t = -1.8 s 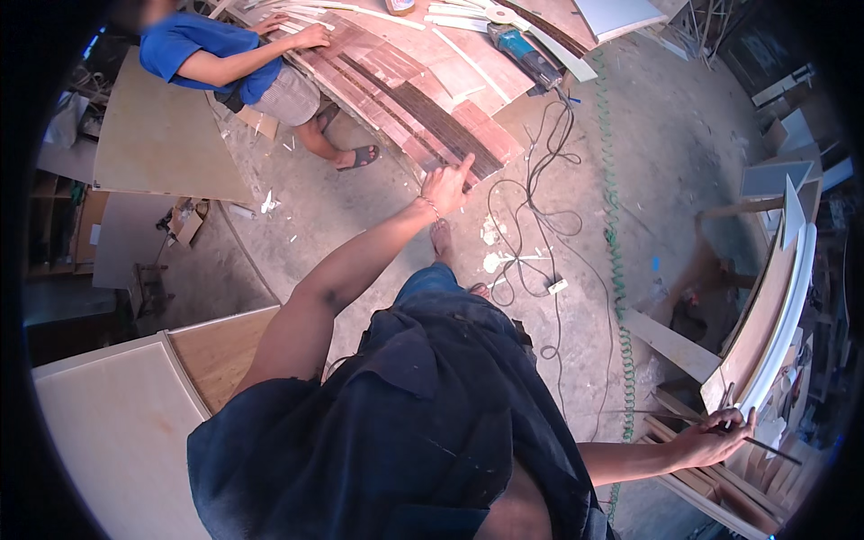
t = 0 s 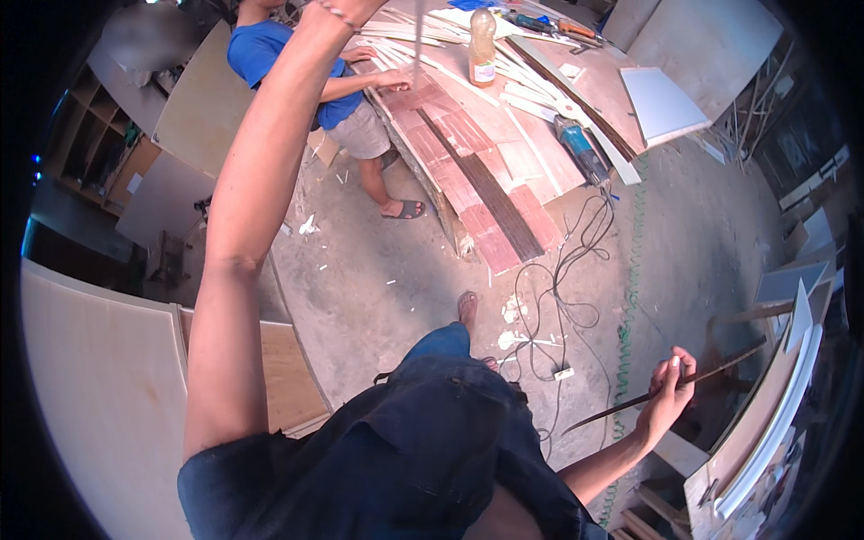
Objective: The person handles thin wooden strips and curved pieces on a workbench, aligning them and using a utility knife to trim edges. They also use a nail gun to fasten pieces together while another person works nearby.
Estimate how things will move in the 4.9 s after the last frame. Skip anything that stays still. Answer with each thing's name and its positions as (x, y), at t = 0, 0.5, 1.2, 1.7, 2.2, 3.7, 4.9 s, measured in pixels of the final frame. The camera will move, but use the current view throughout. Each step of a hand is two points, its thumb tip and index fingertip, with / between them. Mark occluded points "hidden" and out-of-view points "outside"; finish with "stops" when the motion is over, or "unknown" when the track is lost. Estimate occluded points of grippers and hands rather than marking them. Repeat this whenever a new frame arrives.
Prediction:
thin brown edging strip with white back: (671, 386) (696, 184) (687, 374) (707, 343) (709, 320) (673, 320) (679, 392)
long brown edging strip with white back: (419, 27) (667, 197) (741, 315) (720, 314) (716, 282) (681, 278) (680, 326)
right hand: (674, 357)/(674, 350) (663, 155)/(686, 142) (718, 344)/(707, 344) (728, 316)/(709, 320) (724, 292)/(705, 299) (683, 297)/(669, 304) (683, 376)/(657, 383)

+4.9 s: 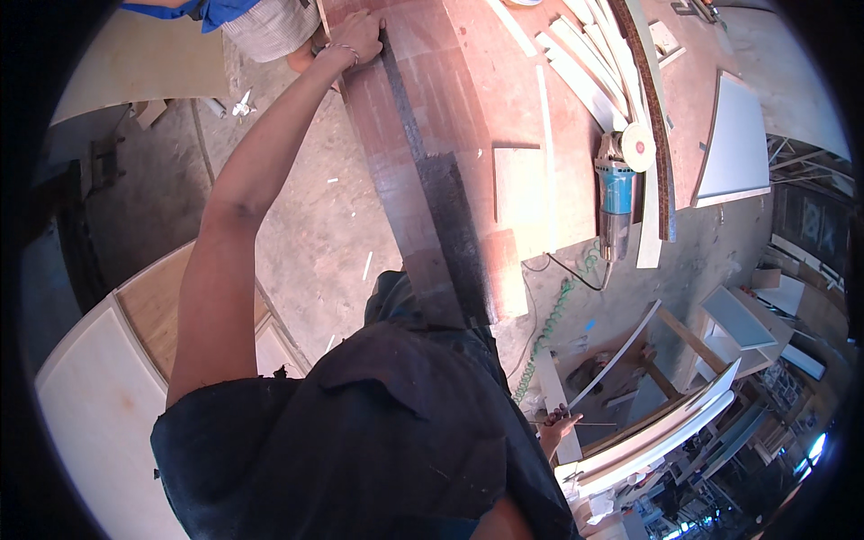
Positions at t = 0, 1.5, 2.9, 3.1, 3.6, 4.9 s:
thin brown edging strip with white back: (574, 424) (589, 375) (728, 328) (739, 318) (756, 338) (656, 339)
long brown edging strip with white back: (607, 366) (605, 361) hidden (761, 281) (735, 280) (606, 235)
thin brown edging strip with white back: (419, 159) (593, 461) (627, 508) (627, 530) (616, 476) (367, 487)
left hand: (368, 41)/(377, 26) (157, 45)/outside outside outside outside outside
right hand: (584, 413)/(561, 404) (596, 376)/(581, 367) (749, 316)/(740, 307) (758, 306)/(752, 300) (751, 332)/(752, 327) (657, 328)/(654, 314)

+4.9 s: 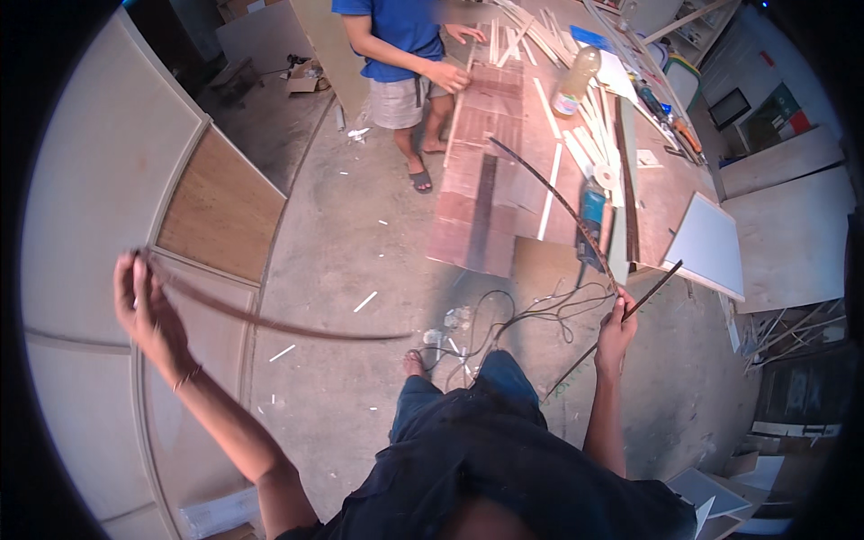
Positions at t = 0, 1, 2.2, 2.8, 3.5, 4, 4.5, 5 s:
thin brown edging strip with white back: (621, 321) (518, 257) (481, 214) (482, 240) (425, 136) (432, 118) (429, 58) (440, 67)
long brown edging strip with white back: (574, 216) (504, 202) (476, 206) (487, 192) (497, 200) stops
thin brown edging strip with white back: (263, 324) (461, 146) (460, 166) (470, 153) stops
left hand: (134, 270)/(124, 252) (470, 65)/(472, 62) (477, 87)/(474, 86) (466, 63)/(462, 68) (413, 117)/(430, 117) (428, 138)/(453, 132) (448, 96)/(449, 88) (451, 99)/(455, 93)
right hand: (619, 299)/(616, 290) (515, 257)/(518, 252) (473, 223)/(483, 227) (474, 250)/(473, 260) (428, 193)/(472, 187) (454, 141)/(471, 151) (278, 190)/(296, 168) (328, 225)/(362, 205)

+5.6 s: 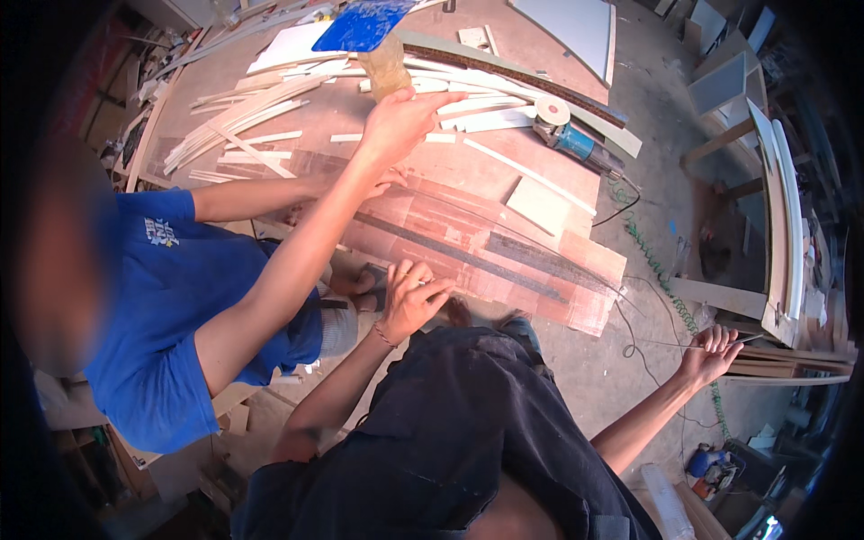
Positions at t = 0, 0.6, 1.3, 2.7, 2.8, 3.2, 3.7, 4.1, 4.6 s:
thin brown edging strip with white back: (581, 325) (522, 291) (491, 290) (461, 286) stops
bunch of dark speckled laminate strips: (527, 77) (527, 77) (527, 77) (527, 77) (527, 77) (527, 77) (527, 77) (527, 77) (490, 102)
left hand: (447, 292)/(453, 285) (404, 263)/(403, 251) (394, 240)/(392, 226) (498, 383)/(493, 363) (507, 394)/(506, 374) (557, 372)/(555, 356) (621, 360)/(618, 354) (645, 294)/(634, 285) (636, 272)/(616, 294)
right hand: (743, 343)/(733, 334) (630, 327)/(642, 322) (597, 321)/(612, 324) (621, 420)/(618, 419) (642, 397)/(636, 397) (695, 310)/(691, 309) (696, 234)/(696, 239) (648, 88)/(641, 87) (572, 124)/(562, 110)

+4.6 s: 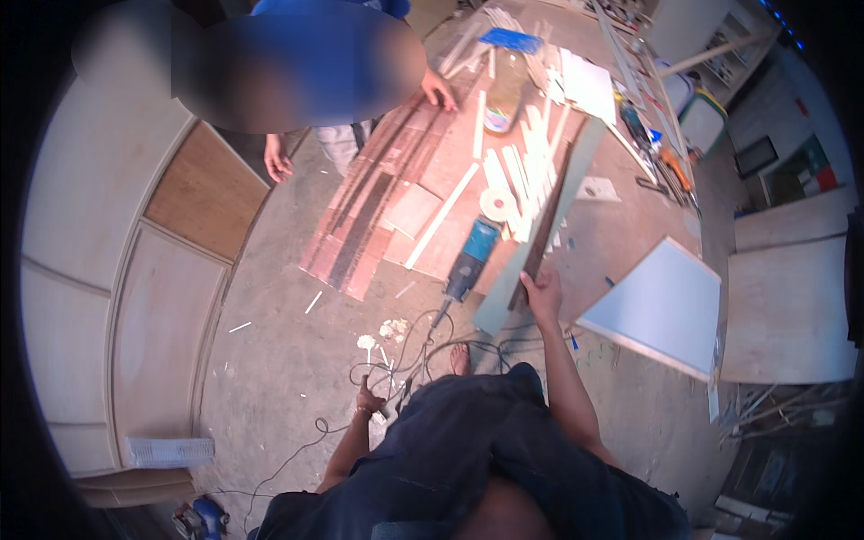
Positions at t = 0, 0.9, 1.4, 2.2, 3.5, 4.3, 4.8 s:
bunch of dark speckled laminate strips: (547, 223) (551, 239) (566, 253) (723, 482) (727, 224) (661, 120) (610, 68)
speckled laminate strip with white back: hidden hidden hidden hidden hidden (709, 131) (737, 150)
left hand: (384, 400)/(365, 376) (503, 275)/(495, 272) (571, 271)/(558, 261) (711, 453)/(712, 446) (761, 250)/(756, 248) (711, 125)/(706, 120) (767, 192)/(769, 185)
right hand: (521, 278)/(540, 278) (537, 287)/(541, 276) (580, 313)/(557, 307) (742, 486)/(740, 479) (764, 250)/(759, 244) (686, 102)/(685, 102) (633, 46)/(631, 47)

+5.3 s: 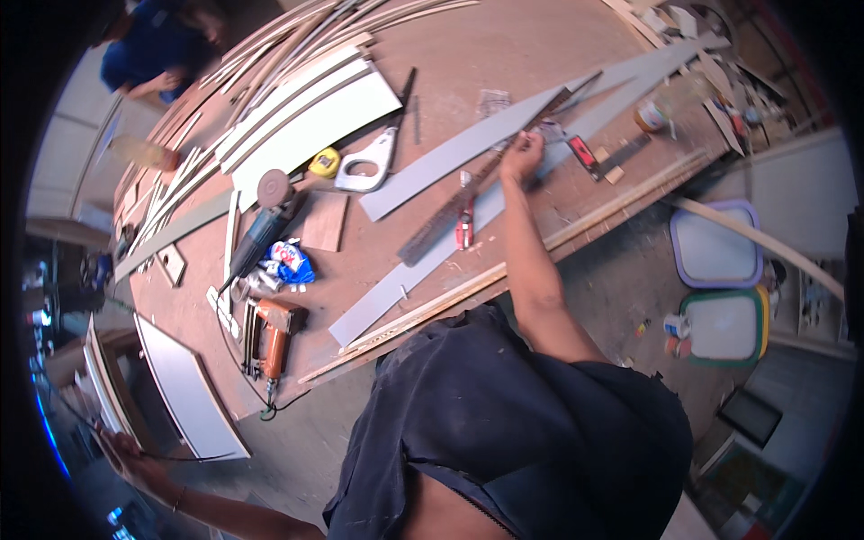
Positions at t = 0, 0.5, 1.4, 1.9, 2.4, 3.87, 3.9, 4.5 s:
bunch of dark speckled laminate strips: (493, 165) (488, 170) (473, 186) stops
speckled laminate strip with white back: (115, 439) (230, 366) (357, 346) (375, 345) (380, 343) (391, 334) (392, 333) (402, 323)
left hand: (104, 437)/(98, 420) (241, 356)/(232, 336) (281, 390)/(275, 380) (309, 380)/(304, 371) (310, 375)/(307, 370) (302, 386)/(296, 378) (302, 386)/(295, 377) (340, 365)/(334, 358)
right hand: (520, 133)/(525, 135) (511, 104)/(512, 93) (454, 298)/(445, 288) (485, 294)/(475, 283) (489, 295)/(479, 286) (469, 297)/(464, 288) stops

